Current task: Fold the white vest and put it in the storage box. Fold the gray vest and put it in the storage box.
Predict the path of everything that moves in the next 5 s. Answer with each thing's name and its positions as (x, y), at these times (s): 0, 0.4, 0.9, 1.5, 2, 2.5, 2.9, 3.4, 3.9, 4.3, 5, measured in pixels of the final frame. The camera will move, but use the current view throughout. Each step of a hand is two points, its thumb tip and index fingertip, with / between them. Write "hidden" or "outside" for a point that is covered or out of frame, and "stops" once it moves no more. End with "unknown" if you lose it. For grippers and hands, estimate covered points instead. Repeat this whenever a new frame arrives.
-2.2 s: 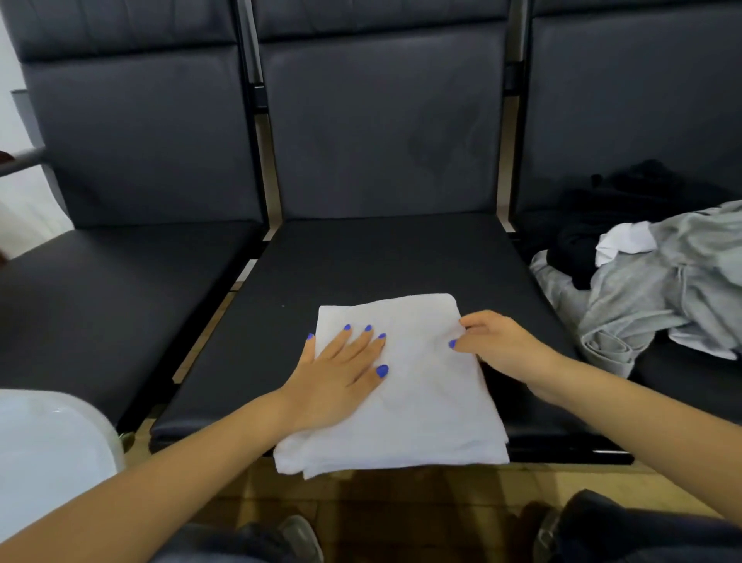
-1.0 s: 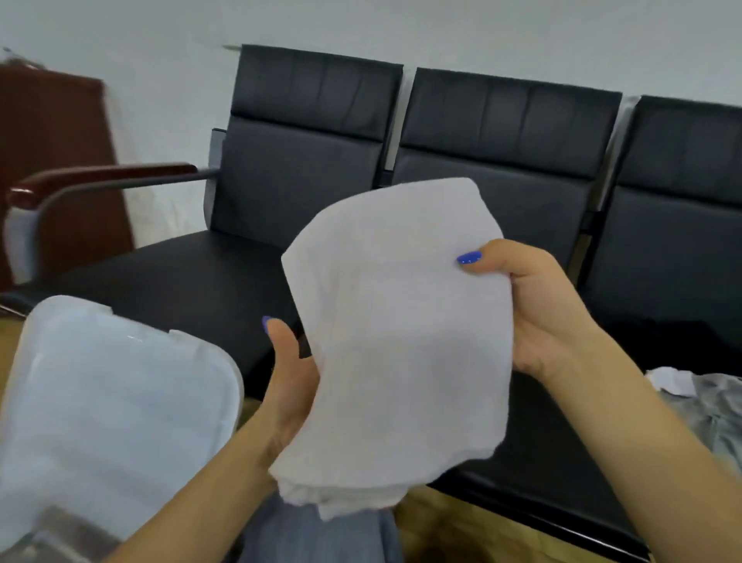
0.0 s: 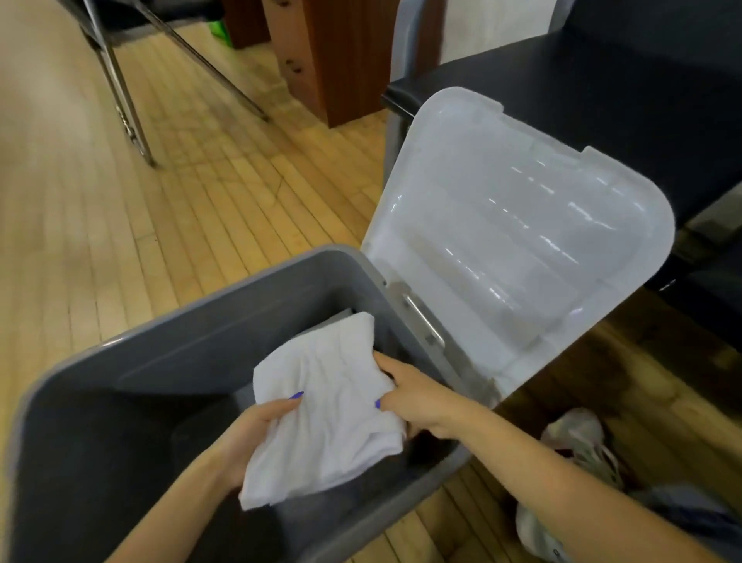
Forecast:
folded white vest: (325, 406) (330, 378) (368, 384) hidden hidden hidden hidden hidden hidden hidden hidden
left hand: (306, 403)/(317, 405) (296, 409)/(292, 414) (362, 368)/(328, 330) unknown
right hand: (376, 403)/(360, 346) (367, 407)/(376, 364) (486, 331)/(481, 270) unknown

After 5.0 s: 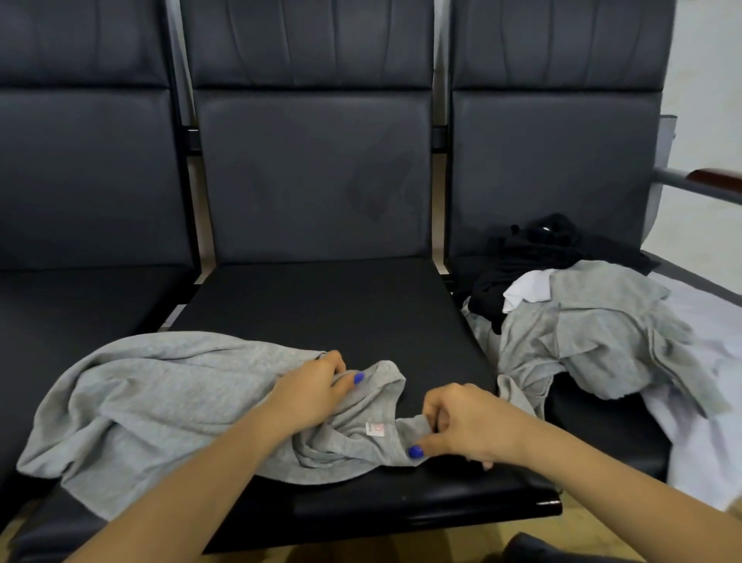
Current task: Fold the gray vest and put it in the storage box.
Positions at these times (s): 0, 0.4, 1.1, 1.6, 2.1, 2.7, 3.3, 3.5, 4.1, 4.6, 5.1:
gray vest: (215, 400) (202, 393) (191, 385) (191, 384) (254, 423) (187, 451) hidden hidden (301, 456) (328, 335) (325, 356)
left hand: (360, 368)/(342, 381) (319, 359)/(327, 330) (321, 366)/(343, 346) (313, 337)/(322, 323) (283, 306)/(282, 298) (184, 117)/(176, 93) unknown
right hand: (408, 451)/(432, 434) (415, 394)/(412, 375) (406, 397)/(411, 390) (411, 377)/(419, 393) (419, 393)/(423, 382) (463, 317)/(459, 318) unknown

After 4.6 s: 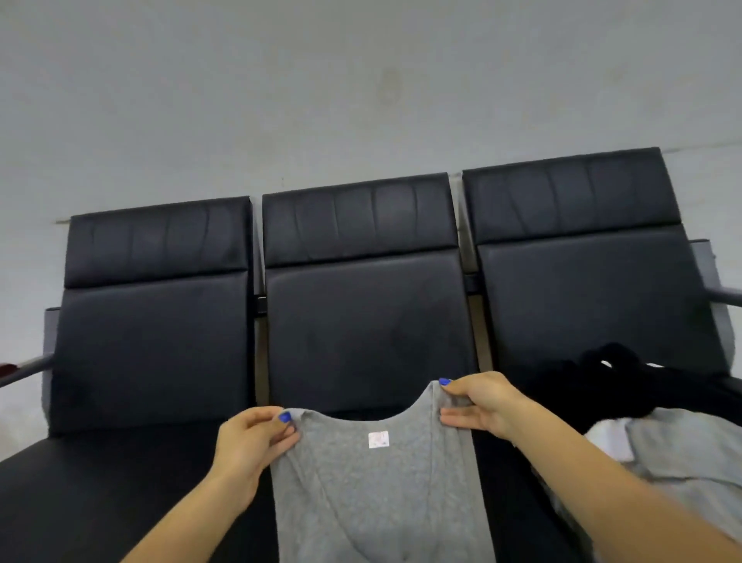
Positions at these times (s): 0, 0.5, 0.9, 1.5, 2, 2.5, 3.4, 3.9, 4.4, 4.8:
gray vest: (383, 517) outside (390, 554) outside outside outside stops
left hand: (287, 423)/(291, 418) (319, 415)/(324, 412) (313, 406)/(318, 393) (254, 531)/(268, 506) outside outside outside/(305, 562) (248, 554)/(228, 525) (265, 515)/(242, 489) (314, 442)/(302, 429)
right hand: (444, 396)/(447, 397) (416, 396)/(421, 399) (416, 388)/(423, 380) (459, 515)/(456, 494) outside outside outside (449, 552)/(445, 508) (481, 495)/(481, 468) (422, 440)/(425, 426)

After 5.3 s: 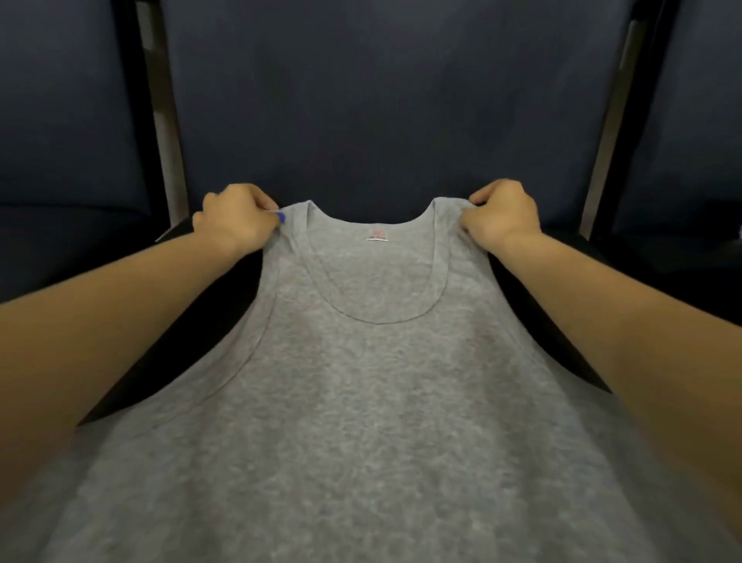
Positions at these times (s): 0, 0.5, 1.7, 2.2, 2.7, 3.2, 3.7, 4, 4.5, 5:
gray vest: (371, 441) (377, 431) outside (374, 553) (375, 551) (384, 544) (389, 545) (395, 553) outside (363, 485)
left hand: (280, 209)/(277, 212) outside unknown
right hand: (478, 217)/(479, 206) outside unknown

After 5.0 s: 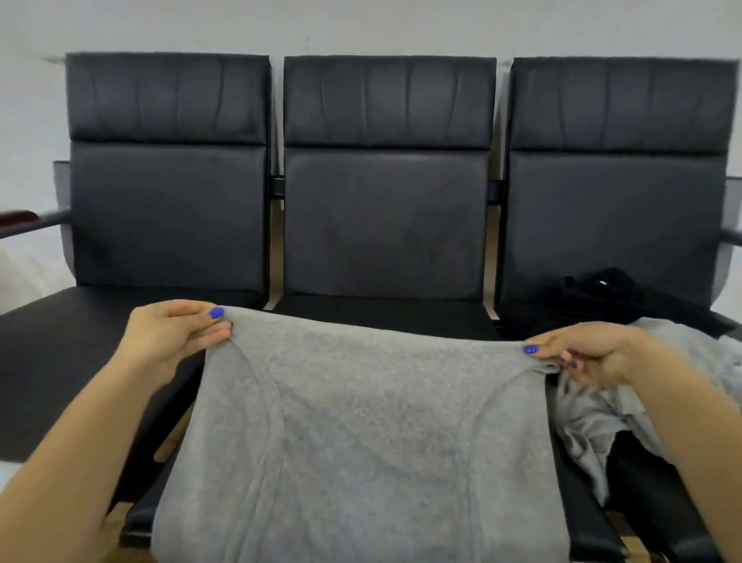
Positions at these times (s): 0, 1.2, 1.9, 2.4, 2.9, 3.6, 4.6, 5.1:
gray vest: (371, 441) (381, 362) (386, 402) (383, 403) (389, 398) (448, 418) (362, 416) (371, 429)
left hand: (216, 316)/(219, 313) (230, 302)/(238, 295) (220, 448)/(234, 443) (213, 420)/(219, 449) (333, 407)/(341, 394) (415, 422)/(414, 402) (323, 385)/(336, 390) (331, 386)/(341, 357)
right hand: (531, 358)/(518, 349) (517, 313)/(512, 305) (540, 441)/(544, 436) (524, 433)/(532, 446) (519, 427)/(550, 436) (584, 364)/(561, 356) (331, 428)/(320, 397) (305, 484)/(292, 439)

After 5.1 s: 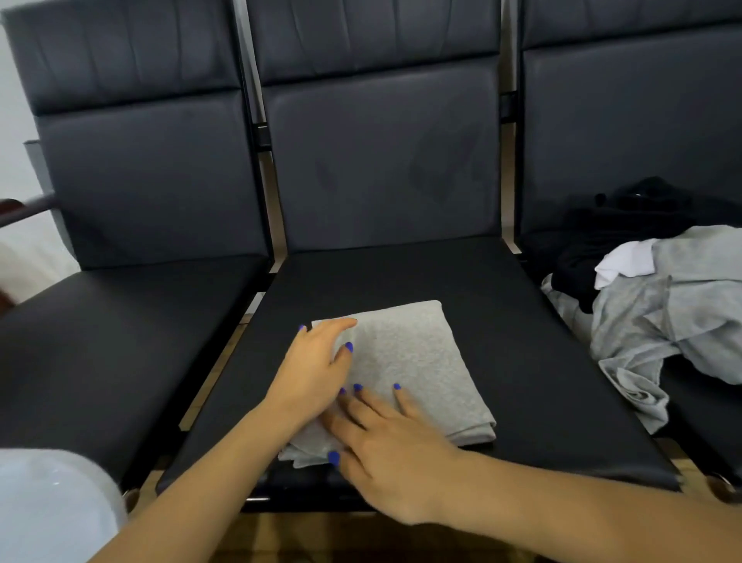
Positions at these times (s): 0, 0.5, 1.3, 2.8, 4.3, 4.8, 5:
gray vest: (388, 377) (388, 377) (388, 377) outside outside outside outside
left hand: (345, 343)/(352, 312) (401, 345)/(398, 314) (362, 418)/(354, 359) outside outside outside outside
right hand: (328, 445)/(310, 401) (412, 353)/(385, 338) (423, 363)/(441, 310) outside outside outside outside

